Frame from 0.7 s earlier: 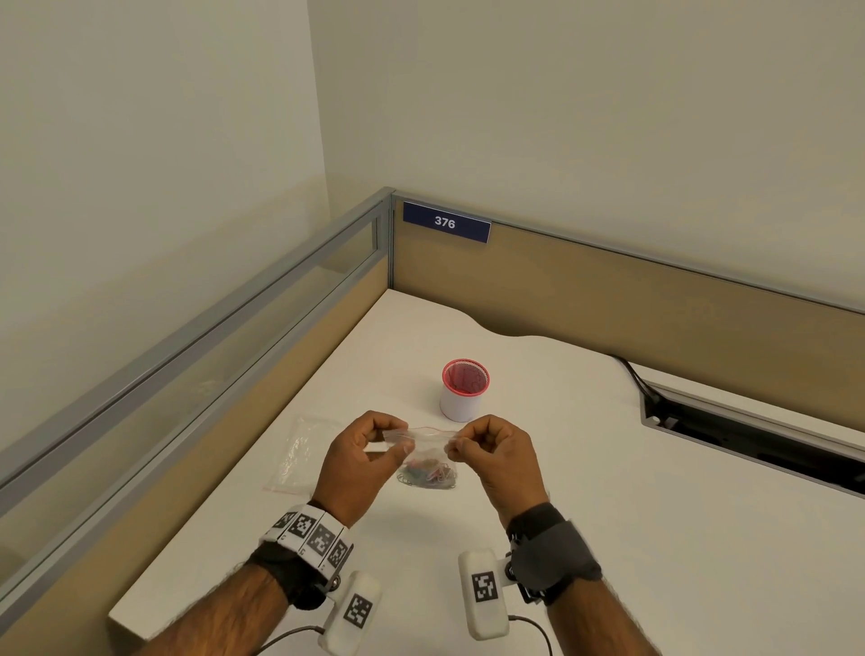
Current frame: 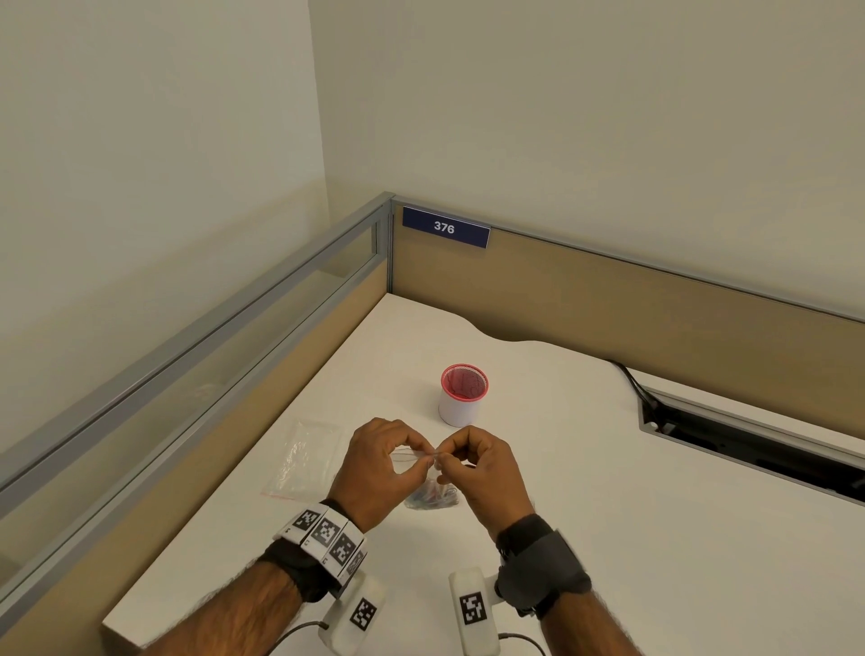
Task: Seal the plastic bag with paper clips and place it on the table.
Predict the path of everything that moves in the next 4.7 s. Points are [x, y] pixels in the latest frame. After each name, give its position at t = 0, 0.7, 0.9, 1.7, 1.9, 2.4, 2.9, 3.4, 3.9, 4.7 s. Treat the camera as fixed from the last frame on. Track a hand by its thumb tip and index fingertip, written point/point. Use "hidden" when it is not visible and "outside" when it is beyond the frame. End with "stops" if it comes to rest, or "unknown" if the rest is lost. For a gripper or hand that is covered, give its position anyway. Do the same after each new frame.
clear plastic bag of colorful paper clips: [430, 484] [426, 483] [425, 483] [424, 477] [422, 472] [400, 467] [398, 447] [400, 433] [401, 453] [405, 484]
left hand: [431, 459]/[430, 455] [425, 459]/[421, 457] [423, 456]/[418, 454] [385, 451]/[383, 450] [380, 442]/[382, 441] [395, 431]/[396, 430] [375, 419]/[376, 419] [371, 424]/[403, 464] [392, 438]/[405, 435] [379, 433]/[393, 429]
right hand: [442, 457]/[440, 457] [433, 457]/[434, 456] [434, 455]/[436, 455] [450, 457]/[452, 457] [453, 455]/[456, 455] [407, 436]/[410, 439] [436, 438]/[435, 445] [431, 431]/[423, 435] [427, 453]/[447, 472] [413, 467]/[424, 452]

